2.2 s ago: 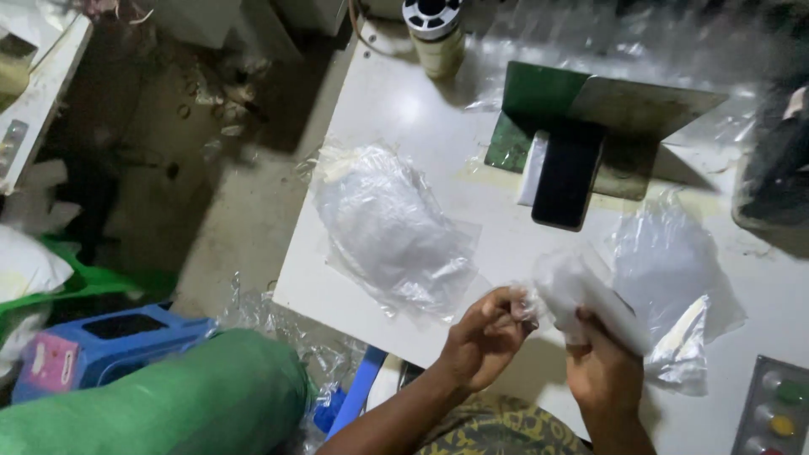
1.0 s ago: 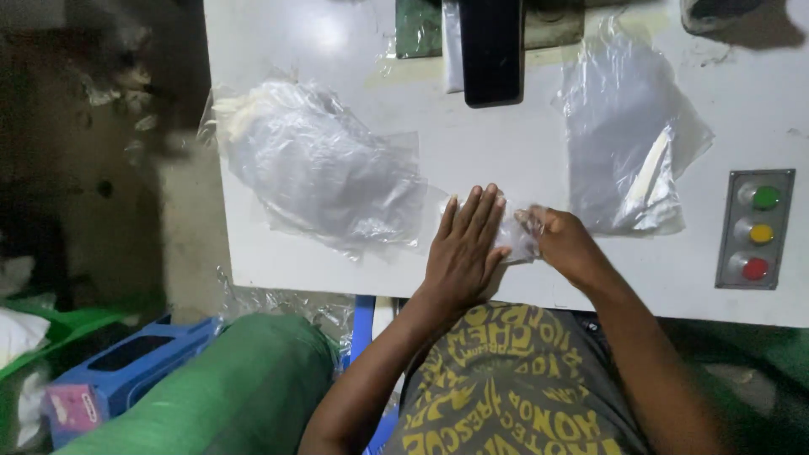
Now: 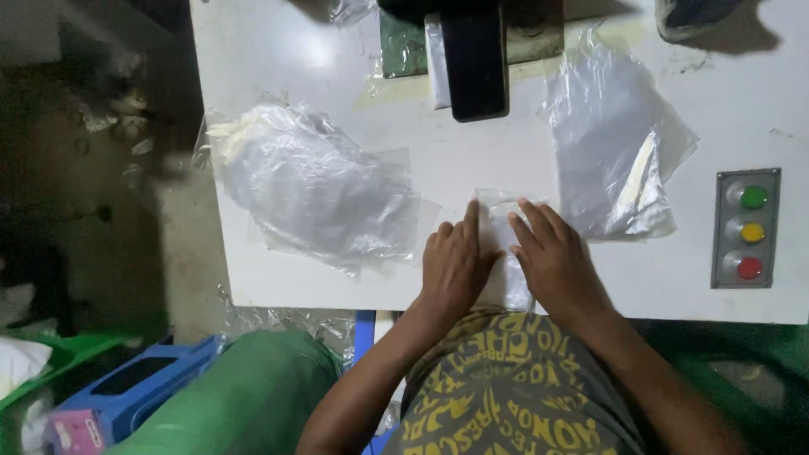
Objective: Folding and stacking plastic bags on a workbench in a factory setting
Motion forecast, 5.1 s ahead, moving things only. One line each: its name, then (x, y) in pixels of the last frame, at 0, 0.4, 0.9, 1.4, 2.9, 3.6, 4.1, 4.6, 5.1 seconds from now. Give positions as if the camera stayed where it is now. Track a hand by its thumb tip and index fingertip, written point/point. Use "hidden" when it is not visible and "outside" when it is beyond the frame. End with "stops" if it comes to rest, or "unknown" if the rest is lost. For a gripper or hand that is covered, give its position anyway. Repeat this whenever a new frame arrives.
bundle of clear plastic bags: (504, 246) (513, 280) (519, 284) (499, 192) (542, 243) stops
bundle of clear plastic bags: (612, 142) (612, 142) (612, 142) (612, 142) (612, 142) (622, 123) (515, 336) (499, 332) (502, 262)
left hand: (499, 255)/(473, 202) (500, 269)/(500, 267) (509, 264)/(503, 275) (481, 220)/(500, 201) (537, 210)/(515, 157) (613, 190)/(581, 138) (485, 346)/(507, 333) (463, 316)/(457, 352) (471, 257)/(469, 239)
right hand: (512, 248)/(510, 218) (517, 265)/(522, 276) (528, 263)/(524, 256) outside (637, 170)/(697, 135) (624, 143)/(631, 116) (536, 347)/(515, 328) (516, 343)/(484, 330) (511, 269)/(514, 245)

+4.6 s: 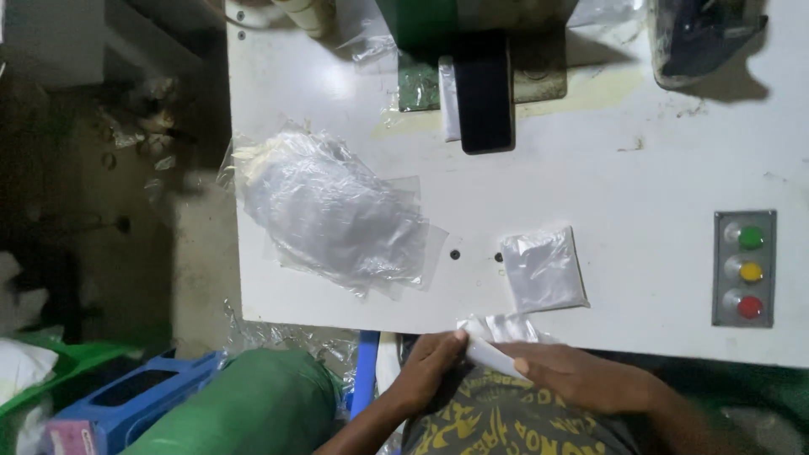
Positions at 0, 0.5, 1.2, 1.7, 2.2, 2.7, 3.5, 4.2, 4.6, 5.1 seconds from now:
bundle of clear plastic bags: (498, 349) (502, 282) (488, 289) (503, 281) (512, 238) (521, 192) (520, 243) (515, 247) (515, 283) (509, 313)
left hand: (463, 331)/(456, 367) (472, 274)/(472, 257) (376, 231)/(362, 228) (437, 278)/(447, 257) (476, 257)/(471, 227) (524, 279)/(536, 266) (513, 274)/(489, 221) (498, 264)/(483, 222) (509, 272)/(501, 253) (507, 278)/(508, 260)
right hand: (515, 359)/(484, 347) (512, 289)/(516, 266) (489, 304)/(480, 280) (510, 292)/(488, 262) unknown

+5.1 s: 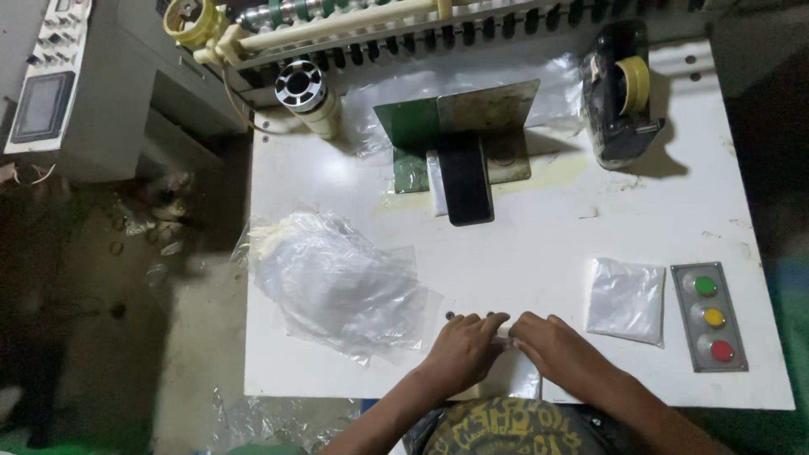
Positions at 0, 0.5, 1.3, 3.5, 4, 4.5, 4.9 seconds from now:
bundle of clear plastic bags: (511, 364) (502, 261) (536, 292) hidden hidden hidden hidden
left hand: (505, 329)/(505, 313) (474, 280)/(493, 261) (525, 326)/(542, 313) unknown
right hand: (533, 336)/(525, 329) (611, 167)/(618, 143) (639, 153)/(630, 161) (777, 251)/(784, 236) (600, 226)/(591, 210) (569, 70)/(545, 93) (567, 76)/(550, 100)

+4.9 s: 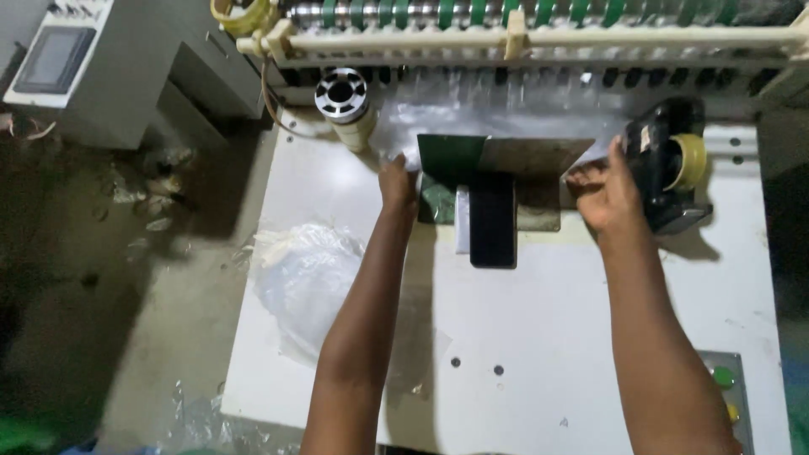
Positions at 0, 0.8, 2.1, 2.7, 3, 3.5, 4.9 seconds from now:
bundle of clear plastic bags: (427, 121) (431, 107) (533, 322) (541, 306) outside (507, 448) (548, 364)
bundle of clear plastic bags: (562, 121) (559, 114) (617, 292) stops
left hand: (403, 138)/(406, 144) (416, 91)/(417, 121) (526, 332)/(520, 300) (549, 360)/(490, 307) (494, 437)/(492, 421) outside (397, 326)/(387, 327)
right hand: (616, 137)/(591, 155) (590, 96)/(574, 122) (538, 363)/(565, 299) (542, 326)/(548, 319) outside/(532, 454) outside/(541, 406) (553, 383)/(554, 358)

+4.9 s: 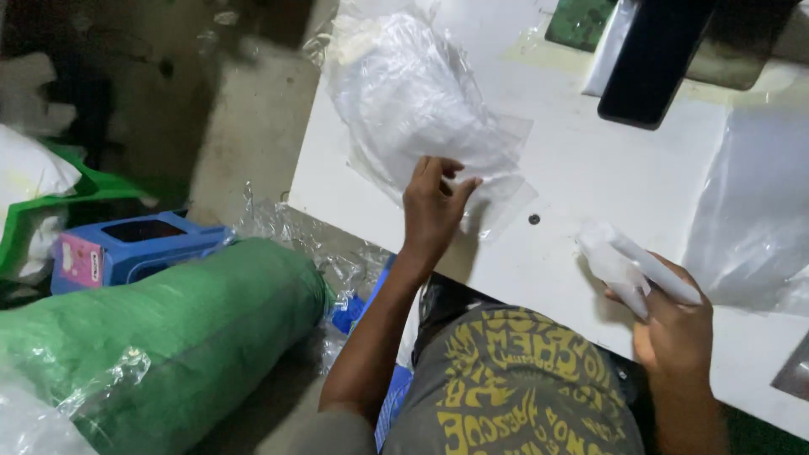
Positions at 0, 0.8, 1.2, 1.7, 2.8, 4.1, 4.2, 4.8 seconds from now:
bundle of clear plastic bags: (632, 265) (665, 266) (583, 207) (632, 279) (601, 258) (690, 204) (654, 237) (669, 245)
left hand: (476, 180)/(464, 178) (573, 253)/(604, 232) (660, 260)/(656, 261) (616, 298)/(641, 260) (579, 255)/(580, 207) (625, 218)/(670, 206) (600, 238)/(647, 232) (633, 274)/(662, 267)
right hand: (631, 285)/(641, 261) (646, 285)/(678, 258) (627, 263)/(641, 247) (624, 274)/(613, 251) (613, 259)/(643, 224) outside outside outside

